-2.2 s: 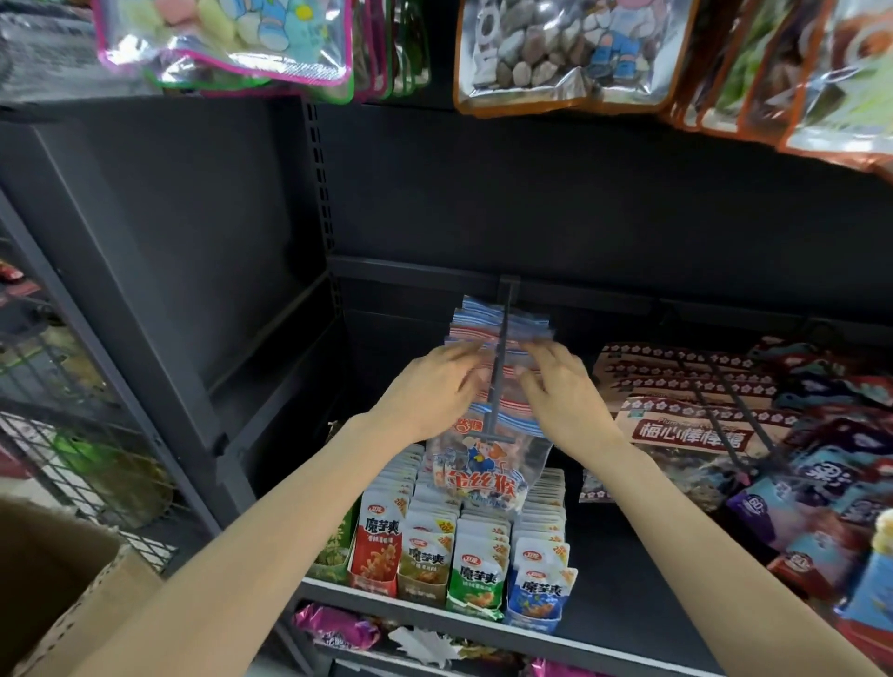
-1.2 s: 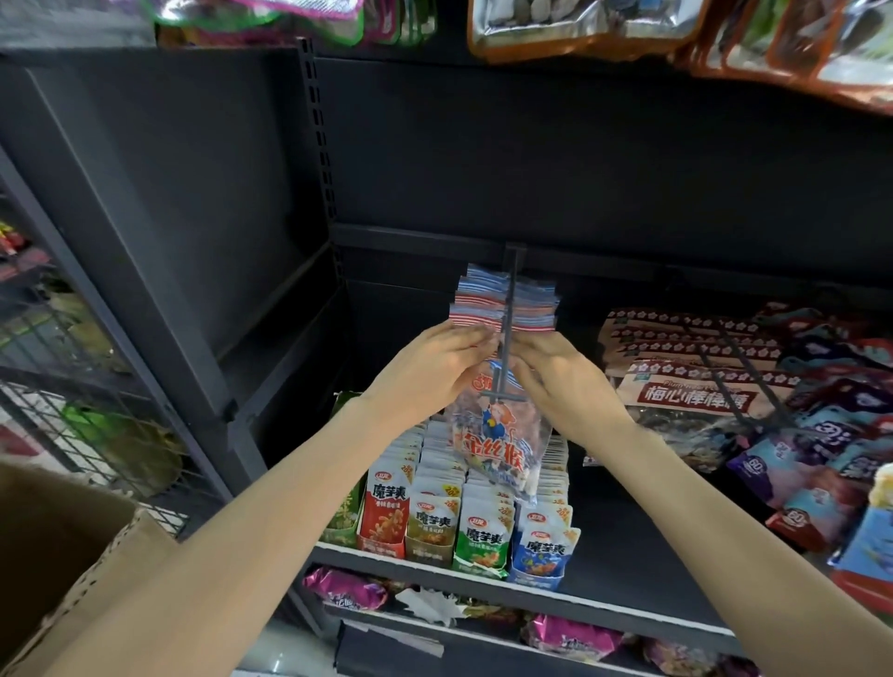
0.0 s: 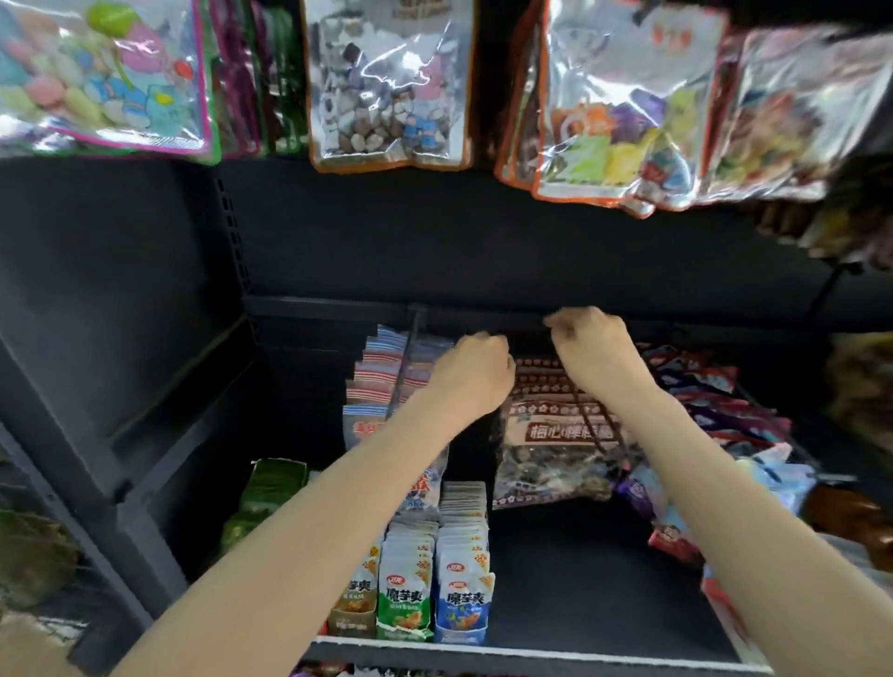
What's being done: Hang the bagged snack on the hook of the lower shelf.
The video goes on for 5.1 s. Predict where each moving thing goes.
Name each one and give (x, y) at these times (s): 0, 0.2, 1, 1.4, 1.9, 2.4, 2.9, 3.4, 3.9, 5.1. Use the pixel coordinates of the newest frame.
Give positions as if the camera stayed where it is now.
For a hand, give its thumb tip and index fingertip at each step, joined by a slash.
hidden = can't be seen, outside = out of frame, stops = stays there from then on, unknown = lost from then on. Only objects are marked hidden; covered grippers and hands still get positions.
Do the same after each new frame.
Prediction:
brown plum lollipop bags: (558, 433) (572, 431) (559, 417) (567, 420) (562, 419) (560, 412) (566, 414) (561, 412) (557, 412) (543, 404)
red and purple gummy pouches: (705, 412) (705, 412) (705, 412) (705, 412) (705, 412) (705, 412) (705, 412) (705, 412) (705, 412) (663, 426)
left hand: (506, 349)/(499, 346) (552, 370)/(541, 350) (552, 361)/(551, 332) (564, 382)/(559, 353) (545, 359)/(545, 361) (537, 350)/(540, 345) (555, 373)/(558, 367) (552, 367)/(540, 333) (527, 353)/(507, 335) (679, 357)/(663, 347)
right hand: (562, 325)/(545, 321) (622, 365)/(603, 344) (566, 403)/(568, 335) (573, 400)/(570, 347) (587, 348)/(569, 353) (585, 352)/(570, 354) (588, 362)/(577, 369) (594, 369)/(596, 338) (603, 368)/(608, 341) (761, 370)/(752, 356)

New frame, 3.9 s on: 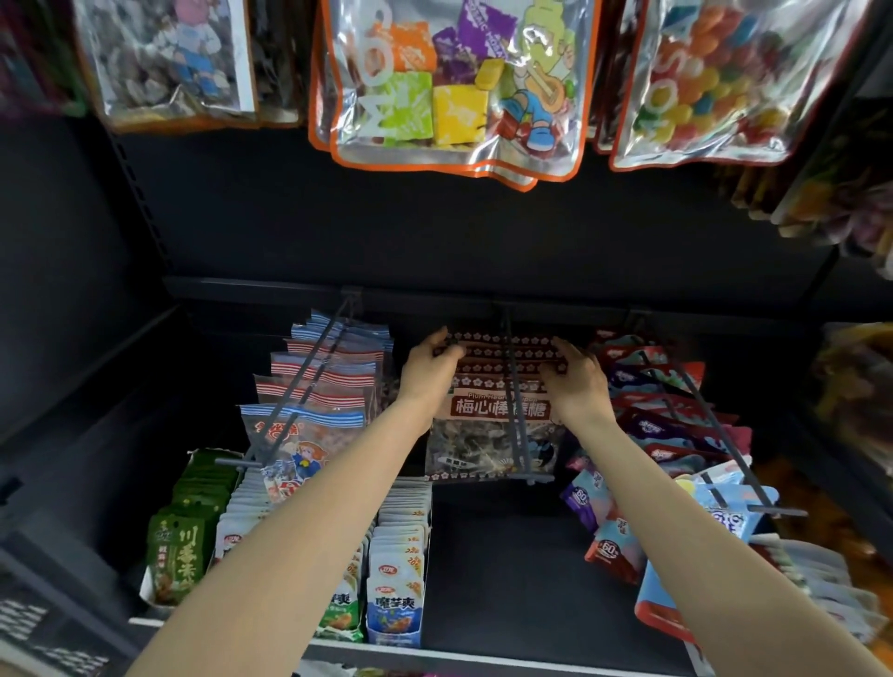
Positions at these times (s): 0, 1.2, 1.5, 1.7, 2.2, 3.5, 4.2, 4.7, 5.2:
red and purple gummy pouches: (667, 426) (654, 428) (651, 415) (643, 410) (644, 417) (645, 422) (649, 418) (660, 414) (659, 412)
left hand: (460, 346)/(445, 323) (629, 353)/(616, 340) (637, 349)/(606, 348) (631, 349)/(617, 353) (631, 330)/(620, 348) (631, 348)/(613, 331) (642, 361)/(622, 335) (649, 346)/(610, 366) (644, 353)/(608, 347)
right hand: (548, 363)/(559, 331) (726, 370)/(720, 351) (670, 367)/(659, 351) (669, 363)/(655, 348) (687, 331)/(666, 337) (685, 363)/(665, 349) (684, 364)/(664, 354) (713, 364)/(685, 354) (706, 361)/(690, 354)

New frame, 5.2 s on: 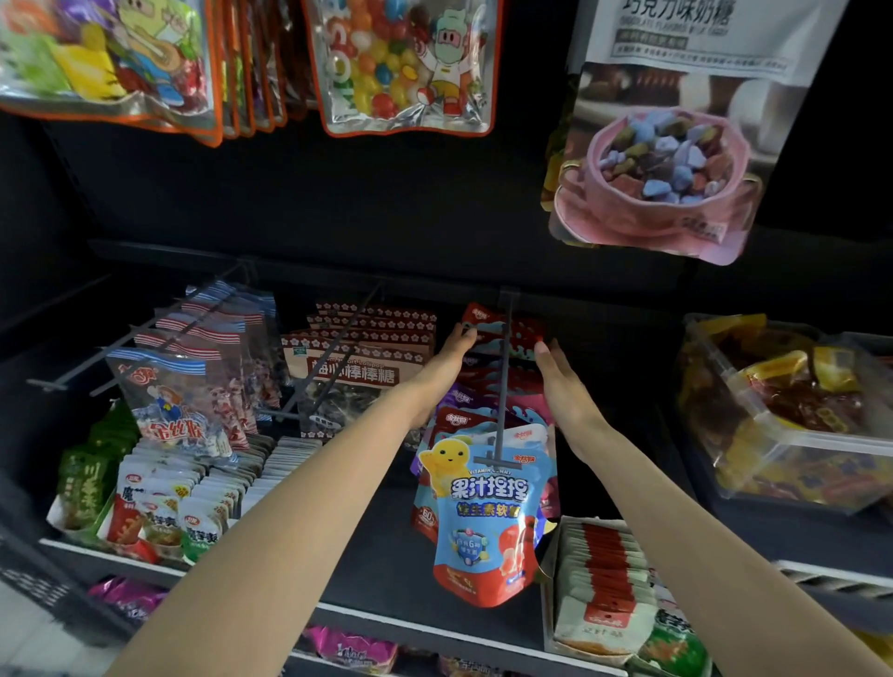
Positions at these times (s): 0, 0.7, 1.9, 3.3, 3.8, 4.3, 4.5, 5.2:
left hand: (474, 327)/(462, 324) (472, 322)/(462, 323) (479, 326)/(486, 316) (476, 315)/(476, 298) (470, 347)/(474, 346) (457, 361)/(459, 354) (454, 356)/(456, 375) (458, 373)/(456, 382)
right hand: (536, 339)/(545, 335) (533, 347)/(541, 337) (542, 352)/(540, 346) (559, 342)/(553, 332) (534, 352)/(529, 350) (545, 382)/(540, 382) (543, 372)/(538, 375) (536, 380)/(529, 384)

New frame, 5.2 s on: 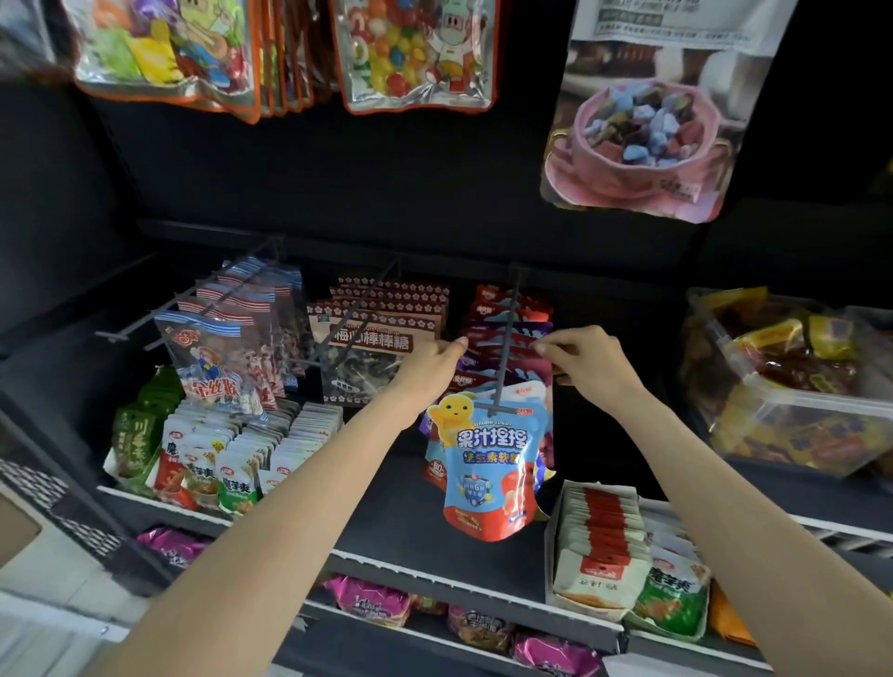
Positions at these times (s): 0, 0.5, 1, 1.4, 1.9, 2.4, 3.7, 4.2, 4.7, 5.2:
left hand: (465, 337)/(464, 348) (462, 339)/(466, 353) (463, 338)/(460, 347) (443, 346)/(461, 362) (442, 354)/(453, 358) (440, 363)/(457, 376) (433, 378)/(448, 381) (435, 357)/(445, 344) (440, 377)/(454, 367) (450, 355)/(451, 344)
right hand: (538, 344)/(532, 349) (539, 346)/(535, 354) (545, 372)/(527, 384) (543, 370)/(522, 372) (558, 356)/(541, 354) (557, 372)/(535, 375) (556, 399)/(549, 399) (548, 393)/(549, 374) (560, 381)/(554, 373) (555, 393)/(537, 388)

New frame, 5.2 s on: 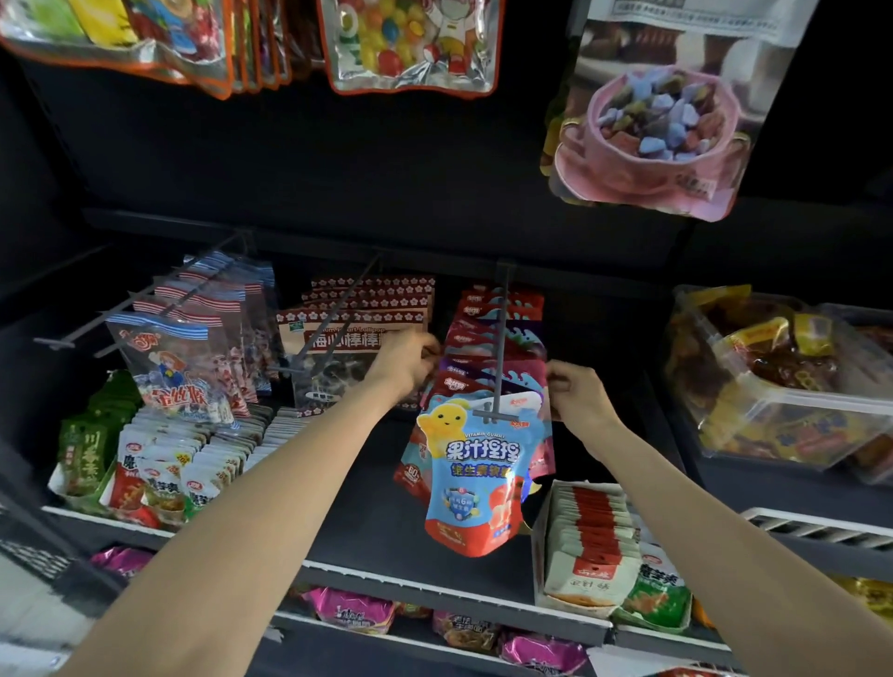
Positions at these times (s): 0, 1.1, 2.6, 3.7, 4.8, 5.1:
left hand: (438, 356)/(438, 344) (444, 351)/(450, 351) (452, 332)/(478, 364) (459, 287)/(470, 322) (411, 355)/(455, 353) (413, 372)/(465, 382)
right hand: (547, 393)/(529, 389) (544, 378)/(535, 381) (557, 327)/(526, 337) (547, 314)/(505, 347) (549, 379)/(493, 404) (543, 383)/(510, 398)

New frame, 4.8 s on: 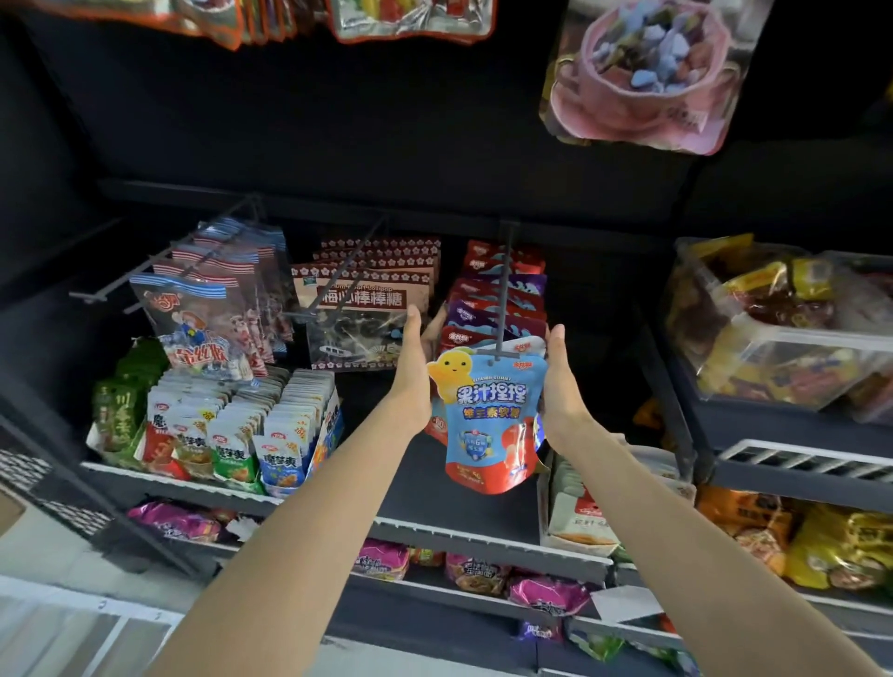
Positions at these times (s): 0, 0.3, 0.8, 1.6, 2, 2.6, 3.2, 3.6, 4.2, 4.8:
blue gummy pouch with yellow bear: (491, 419) (484, 420) (479, 422) (481, 441) (481, 434) (481, 436) (488, 440) (484, 432) (479, 428) (479, 427)
left hand: (418, 306)/(460, 306) (420, 323)/(470, 334) (424, 339)/(476, 361) (431, 352)/(471, 375) (426, 348)/(482, 370) (426, 351)/(483, 368) (425, 355)/(482, 373) (419, 348)/(478, 375) (421, 335)/(459, 359) (464, 349)/(466, 330)
right hand: (550, 327)/(497, 354) (544, 329)/(513, 349) (554, 351)/(500, 361) (550, 363)/(498, 373) (535, 345)/(510, 358) (541, 358)/(524, 376) (498, 374)/(500, 370) (494, 360)/(500, 359) (498, 354)/(492, 363) (497, 357)/(503, 362)

